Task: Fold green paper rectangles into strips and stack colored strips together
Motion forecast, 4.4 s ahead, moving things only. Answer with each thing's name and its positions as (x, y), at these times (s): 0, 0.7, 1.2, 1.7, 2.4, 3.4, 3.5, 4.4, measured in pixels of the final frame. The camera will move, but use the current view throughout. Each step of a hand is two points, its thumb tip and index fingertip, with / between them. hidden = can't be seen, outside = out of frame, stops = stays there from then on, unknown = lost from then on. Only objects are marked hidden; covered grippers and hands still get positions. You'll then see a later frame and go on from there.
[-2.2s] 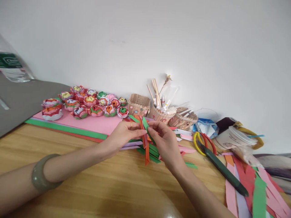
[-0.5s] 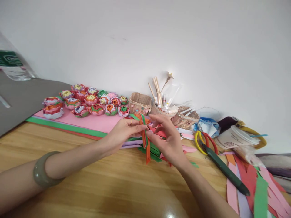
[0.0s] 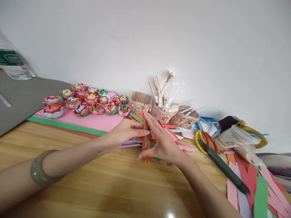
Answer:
stack of folded paper strips (orange, red, pink, green): (145, 134) (133, 169) (137, 166) (135, 171) stops
stack of folded paper strips with orange outer strip: (149, 151) (149, 151) (150, 147) (155, 138) (141, 122) (147, 132) (147, 133) (146, 130)
left hand: (152, 133)/(150, 134) (140, 170)/(144, 161) (135, 171)/(137, 169) (152, 145)/(153, 143) (147, 124)/(143, 126) (152, 134)/(152, 133) (153, 137)/(152, 134) (151, 132)/(151, 133)
right hand: (136, 160)/(144, 111) (159, 136)/(161, 143) (151, 151)/(153, 157) (157, 142)/(159, 150) (168, 136)/(165, 138) (150, 132)/(149, 137) (149, 133)/(149, 138) (149, 133)/(150, 136)

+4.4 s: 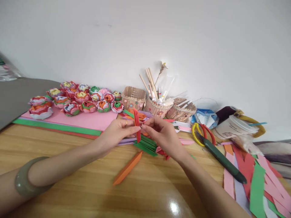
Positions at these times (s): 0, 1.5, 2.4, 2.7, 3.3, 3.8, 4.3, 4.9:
stack of folded paper strips (orange, red, pink, green): (128, 168) (122, 154) stops
stack of folded paper strips with orange outer strip: (137, 126) (129, 115) (127, 112) (126, 111) (126, 111) (127, 111) (129, 116) (131, 119)
left hand: (143, 127)/(143, 129) (137, 115)/(138, 118) (136, 113)/(137, 116) (135, 113)/(137, 115) (135, 112)/(136, 115) (136, 113)/(137, 116) (138, 117)/(139, 120) (139, 121)/(140, 123)
right hand: (142, 129)/(143, 131) (130, 156)/(127, 151) (130, 159)/(124, 154) (129, 158)/(127, 160) (134, 150)/(137, 158) (128, 153)/(130, 150) (149, 129)/(148, 134) (146, 133)/(144, 135)

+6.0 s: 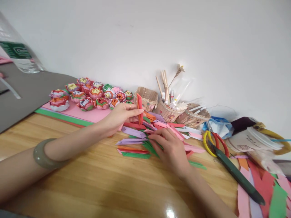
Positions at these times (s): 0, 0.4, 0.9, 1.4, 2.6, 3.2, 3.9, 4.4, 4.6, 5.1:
stack of folded paper strips with orange outer strip: (140, 110) (140, 111) (140, 109) (140, 110) (143, 115) (151, 132) (149, 129) (146, 122) (145, 120) (143, 117)
folded green paper strip: hidden hidden hidden hidden (151, 144) (151, 144) (151, 144) (151, 144) (147, 142) (154, 138)
left hand: (147, 111)/(145, 113) (149, 112)/(147, 113) (148, 112)/(146, 112) (147, 111)/(147, 113) (151, 117)/(150, 120) (158, 134)/(158, 140) (155, 134)/(156, 138) (152, 126)/(152, 131) (150, 123)/(150, 128) (151, 119)/(149, 123)
right hand: (152, 138)/(148, 138) (142, 139)/(141, 140) (151, 130)/(149, 128) (144, 159)/(138, 150) (168, 127)/(167, 131) (154, 134)/(147, 135) (154, 135)/(146, 130) (158, 133)/(155, 134) (153, 146)/(152, 145) (159, 142)/(156, 144)

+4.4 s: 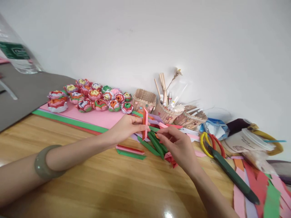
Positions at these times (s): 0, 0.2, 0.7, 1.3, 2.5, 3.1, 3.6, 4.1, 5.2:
stack of folded paper strips with orange outer strip: (145, 124) (143, 122) (142, 118) (147, 130) (154, 140) (132, 181) (130, 176) (129, 182) (131, 182)
folded green paper strip: (148, 146) (145, 143) (152, 139) (156, 133) hidden hidden hidden hidden hidden
left hand: (151, 127)/(151, 133) (149, 125)/(148, 130) (149, 120)/(148, 124) (155, 132)/(154, 135) (156, 152)/(151, 157) (121, 180)/(124, 175) (120, 175)/(126, 172) (118, 176)/(118, 183) (124, 146)/(130, 146)
right hand: (157, 135)/(153, 135) (151, 147)/(150, 146) (157, 144)/(155, 145) (155, 138)/(150, 137) (156, 140)/(154, 126) (148, 180)/(141, 180) (154, 189)/(138, 173) (145, 183)/(139, 183) (140, 152)/(135, 149)

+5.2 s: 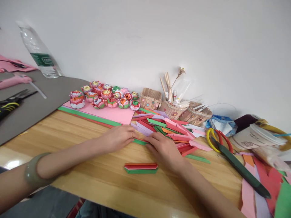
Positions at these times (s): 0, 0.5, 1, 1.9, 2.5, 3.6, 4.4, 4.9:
stack of folded paper strips (orange, red, pink, green): (140, 140) (140, 138) (139, 140) (138, 143) (140, 150) stops
stack of folded paper strips with orange outer strip: (141, 168) (141, 168) (141, 168) (141, 168) (141, 168) (137, 162) (141, 164) (141, 164)
left hand: (133, 138)/(139, 139) (133, 135)/(135, 139) (132, 141)/(134, 144) (130, 140)/(135, 142) (131, 148)/(133, 151) (130, 136)/(131, 139) (137, 121)/(138, 124) (147, 112)/(148, 114)
right hand: (148, 144)/(144, 141) (148, 140)/(145, 142) (146, 143)/(145, 145) (145, 143)/(140, 143) (147, 149)/(146, 150) (149, 165)/(144, 164) (164, 135)/(159, 132) (176, 119)/(173, 120)

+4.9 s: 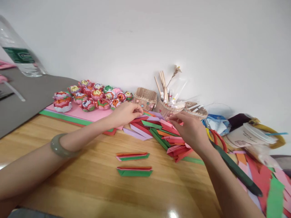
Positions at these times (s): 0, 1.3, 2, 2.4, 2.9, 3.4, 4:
folded orange paper strip: (164, 133) (163, 132) (168, 126) (171, 121) (152, 125) (148, 121) (151, 126)
folded red paper strip: hidden hidden hidden hidden hidden (169, 127) (161, 125)
left hand: (141, 114)/(142, 116) (142, 113)/(144, 115) (142, 113)/(143, 115) (145, 115)/(146, 117) (155, 124)/(156, 124) (151, 119)/(151, 121) (155, 120)/(156, 121)
right hand: (172, 121)/(169, 122) (162, 130)/(160, 133) (162, 133)/(160, 132) (170, 119)/(168, 119) (163, 121)/(161, 119) (172, 128)/(172, 130) (159, 122)/(157, 124)

